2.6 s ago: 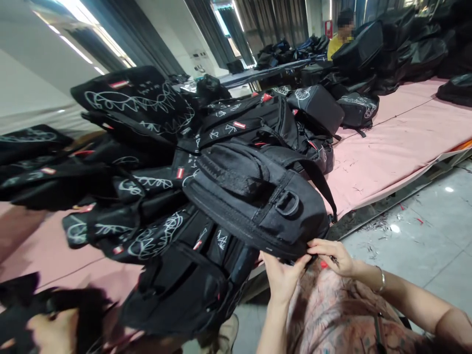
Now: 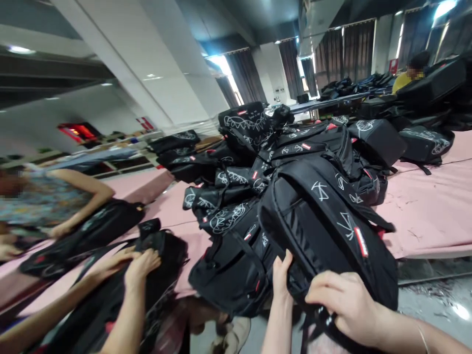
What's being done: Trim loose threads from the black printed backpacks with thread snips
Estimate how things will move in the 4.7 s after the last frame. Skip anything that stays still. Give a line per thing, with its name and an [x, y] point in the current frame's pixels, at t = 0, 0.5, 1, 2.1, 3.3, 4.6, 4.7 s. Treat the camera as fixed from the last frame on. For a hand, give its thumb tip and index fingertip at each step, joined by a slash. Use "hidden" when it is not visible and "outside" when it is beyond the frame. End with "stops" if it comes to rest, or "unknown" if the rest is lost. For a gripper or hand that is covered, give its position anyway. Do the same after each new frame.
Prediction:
black printed backpack: [328, 236] [330, 276] [329, 274] [332, 275] [328, 275] [323, 269] [325, 269]
thread snips with red ribbon: [324, 313] [343, 289] [341, 295] [296, 247] [286, 250] [309, 278] [309, 283]
right hand: [326, 303]/[309, 307] [334, 291]/[327, 291] [334, 297]/[327, 297] [292, 254]/[293, 247] [286, 253]/[287, 249] [308, 281]/[305, 276] [311, 286]/[309, 283]

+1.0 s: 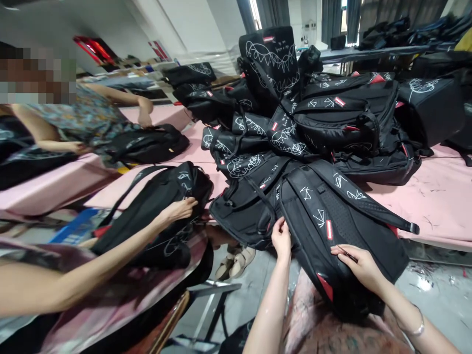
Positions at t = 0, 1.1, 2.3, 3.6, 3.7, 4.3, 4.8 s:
thread snips with red ribbon: [348, 256] [310, 205] [300, 206] [319, 234] [318, 238] [319, 243] [320, 242]
right hand: [340, 255]/[333, 253] [306, 210]/[307, 204] [299, 208]/[301, 205] [318, 237]/[316, 232] [320, 241]/[318, 238] [322, 245]/[322, 243] [321, 244]/[318, 240]

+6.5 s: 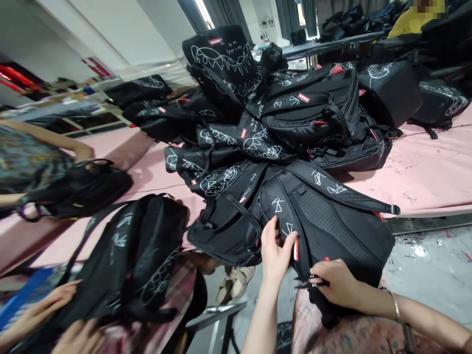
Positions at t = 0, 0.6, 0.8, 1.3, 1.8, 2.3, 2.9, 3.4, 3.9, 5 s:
black printed backpack: [324, 231] [323, 238] [326, 241] [325, 240] [325, 238] [325, 237] [324, 235] [333, 237] [330, 239] [324, 219]
thread snips with red ribbon: [311, 282] [349, 216] [355, 210] [368, 178] [370, 174] [364, 195] [357, 225] [400, 203] [417, 215] [408, 257]
left hand: [296, 235]/[279, 220] [236, 226]/[255, 215] [234, 224]/[255, 212] [238, 227]/[261, 214] [245, 230]/[262, 216] [247, 232]/[264, 221] [304, 196]/[303, 189] [306, 207]/[309, 203] [341, 245]/[351, 236] [311, 214]/[314, 214]
right hand: [317, 279]/[316, 283] [355, 218]/[343, 213] [357, 206]/[351, 192] [357, 180]/[351, 184] [360, 179]/[356, 182] [354, 203]/[350, 205] [354, 231]/[351, 227] [393, 201]/[392, 200] [406, 215]/[410, 217] [407, 256]/[399, 257]

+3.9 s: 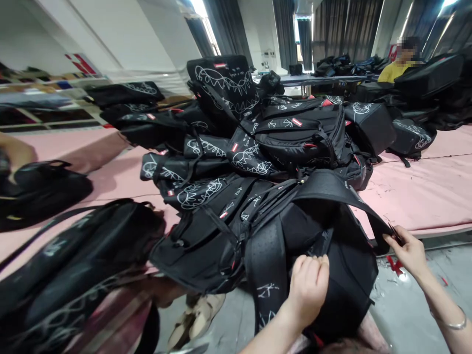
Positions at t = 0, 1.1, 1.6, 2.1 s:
black printed backpack: [313, 261] [309, 239] [317, 200] [305, 215]
thread snips with red ribbon: [395, 236] [387, 279] [386, 236] [367, 286]
left hand: [324, 267]/[334, 257] [296, 233]/[299, 234] unknown
right hand: [385, 236]/[389, 238] [386, 278]/[379, 279] [369, 250]/[369, 232] [371, 290]/[365, 285]

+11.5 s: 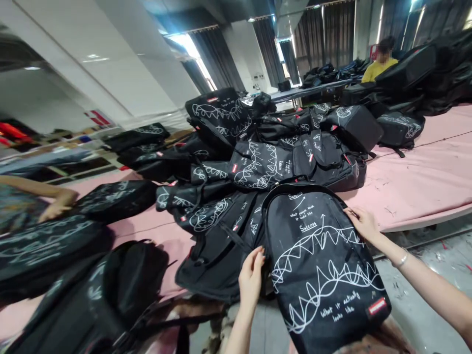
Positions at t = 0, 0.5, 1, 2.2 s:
black printed backpack: [324, 267] [319, 258] [323, 251] [317, 251]
thread snips with red ribbon: [353, 213] [341, 200] [357, 194] [355, 248]
left hand: [262, 256]/[263, 251] [266, 233]/[266, 237] [274, 222]/[276, 227] [280, 223]/[278, 224]
right hand: [351, 214]/[345, 211] [333, 206]/[336, 208] [350, 195]/[352, 204] [349, 260]/[350, 263]

